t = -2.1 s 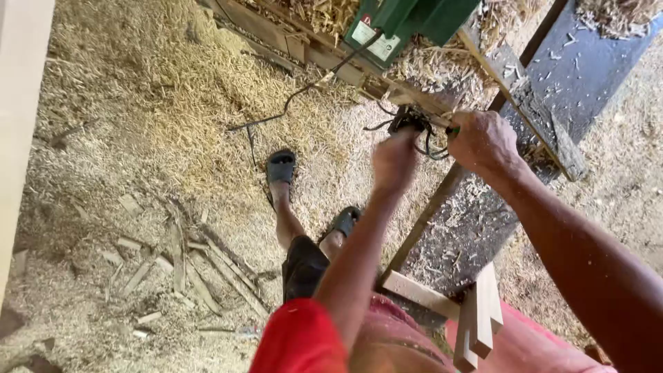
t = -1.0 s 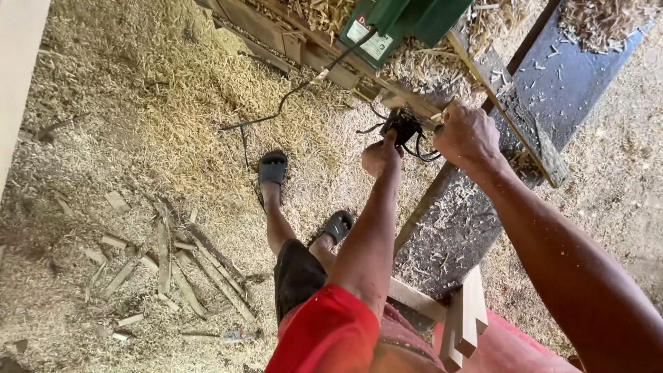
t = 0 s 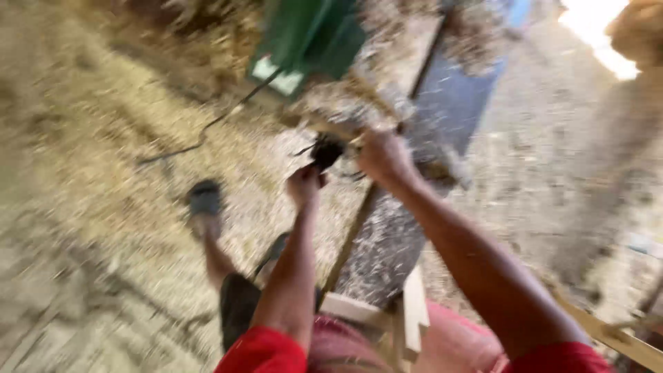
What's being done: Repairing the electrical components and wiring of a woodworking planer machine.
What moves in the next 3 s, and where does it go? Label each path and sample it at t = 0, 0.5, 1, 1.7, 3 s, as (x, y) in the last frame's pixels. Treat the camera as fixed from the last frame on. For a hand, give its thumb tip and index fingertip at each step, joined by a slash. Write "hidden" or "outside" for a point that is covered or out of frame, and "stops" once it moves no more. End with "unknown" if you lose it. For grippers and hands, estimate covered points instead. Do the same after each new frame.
green and black screwdriver: (383, 147) (382, 147) (382, 147) (386, 140) (415, 232)
left hand: (316, 167)/(323, 174) (335, 162)/(338, 160) (337, 164)/(339, 162) (335, 159)/(342, 160) (188, 331)/(187, 333)
right hand: (371, 165)/(368, 153) (389, 152)/(387, 141) (389, 149)/(383, 135) (391, 146)/(387, 128) (402, 254)/(410, 252)

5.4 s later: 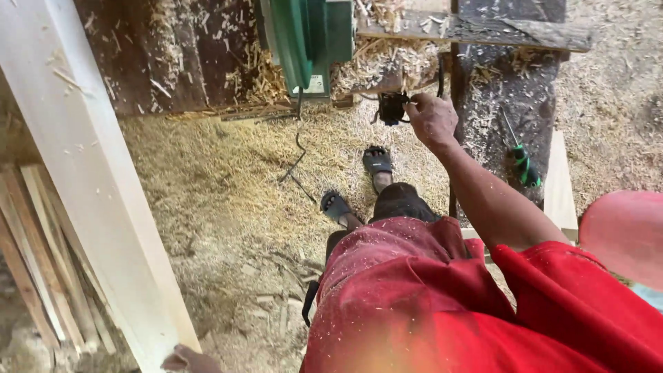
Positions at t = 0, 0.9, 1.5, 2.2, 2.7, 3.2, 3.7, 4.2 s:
left hand: (173, 348)/(161, 364) (202, 320)/(165, 369) (205, 326)/outside (203, 329)/outside (203, 332)/outside (195, 337)/outside (188, 344)/outside (185, 331)/(162, 372)
right hand: (406, 104)/(413, 101) (401, 100)/(412, 112) (397, 102)/(415, 116) (398, 102)/(410, 117) (397, 104)/(410, 121) (402, 101)/(413, 115) (400, 106)/(411, 121) (403, 98)/(414, 105)

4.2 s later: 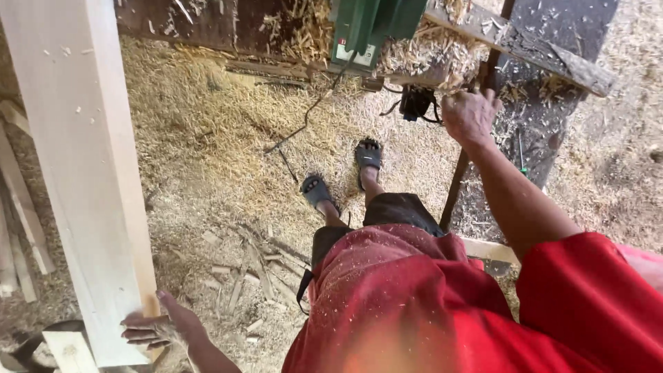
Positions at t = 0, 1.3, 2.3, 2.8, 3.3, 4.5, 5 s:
left hand: (157, 290)/(121, 330) (428, 109)/(421, 105) (426, 101)/(421, 119) (414, 124)/(417, 130) (416, 123)/(420, 130) (411, 135)/(412, 134) (414, 136)/(419, 140)
right hand: (447, 100)/(453, 110) (443, 109)/(442, 99) (447, 110)/(442, 106) (453, 113)/(441, 106) (523, 132)/(522, 129) (470, 135)/(467, 132) (436, 124)/(438, 113)

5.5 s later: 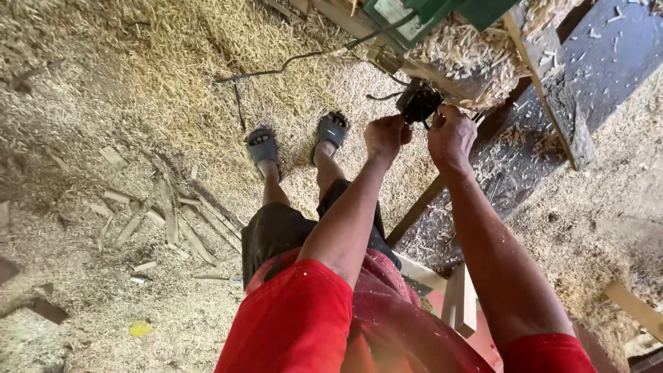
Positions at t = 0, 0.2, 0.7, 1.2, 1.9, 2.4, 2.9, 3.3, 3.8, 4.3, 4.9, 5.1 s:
left hand: (403, 119)/(407, 129) (402, 117)/(408, 128) (402, 116)/(409, 127) (401, 113)/(408, 121) (305, 159)/(308, 165) (296, 170)/(298, 171) (294, 155)/(299, 158) (299, 154)/(303, 155) (407, 107)/(410, 119) (406, 106)/(405, 119) (403, 116)/(410, 122) (401, 114)/(407, 120)
right hand: (437, 116)/(437, 111) (440, 113)/(439, 111) (440, 112)/(438, 108) (443, 114)/(437, 112) (419, 110)/(426, 102) (424, 105)/(421, 99) (421, 105)/(421, 104) (418, 104)/(426, 93) (421, 107)/(422, 100) (421, 112)/(421, 103) (433, 110)/(431, 105) (458, 111)/(454, 121)

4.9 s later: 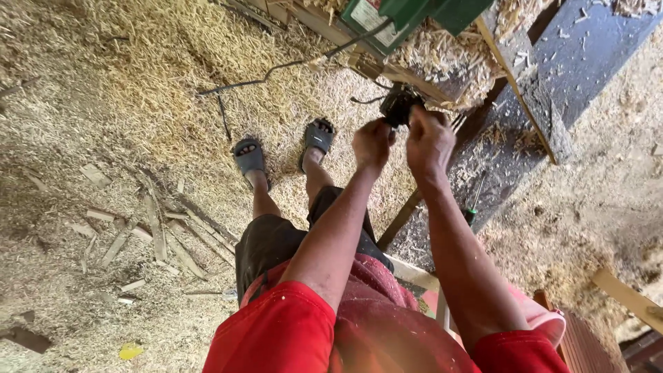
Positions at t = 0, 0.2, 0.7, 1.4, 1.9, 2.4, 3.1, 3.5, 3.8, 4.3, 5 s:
green and black screwdriver: (472, 209) (472, 209) (472, 209) (472, 209) (472, 209) (472, 209) (472, 209) (472, 209) (472, 209) (455, 204) (469, 179)
left hand: (387, 124)/(394, 129) (385, 122)/(391, 127) (386, 120)/(390, 123) (384, 121)/(386, 123) (382, 124)/(385, 122) (377, 120)/(381, 118) (165, 286)/(162, 291) (180, 224)/(193, 227) (179, 246)/(182, 244) (198, 256)/(201, 241) (420, 109)/(408, 106)
right hand: (416, 118)/(414, 113) (440, 118)/(437, 127) (423, 106)/(425, 110) (426, 107)/(426, 115) (424, 106)/(423, 117) (423, 109)/(424, 119) (553, 257)/(548, 250) (509, 262)/(504, 252) (472, 242)/(473, 231) (452, 217)/(451, 209) (462, 181)/(470, 189)

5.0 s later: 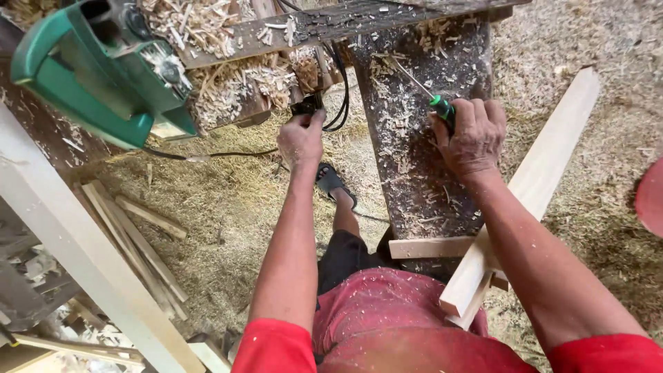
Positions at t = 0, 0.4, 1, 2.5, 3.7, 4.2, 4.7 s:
green and black screwdriver: (437, 103) (449, 101) (453, 102) (385, 126) (344, 110) (336, 104) (344, 119)
left hand: (319, 113)/(315, 119) (310, 107)/(310, 111) (309, 105)/(311, 102) (333, 118)/(335, 119) (336, 122)/(334, 125) stops
right hand: (432, 112)/(453, 108) (445, 110)/(467, 108) (450, 106)/(470, 109) (403, 138)/(409, 117) (349, 109)/(355, 107) (339, 109)/(348, 101) (343, 113)/(355, 110)

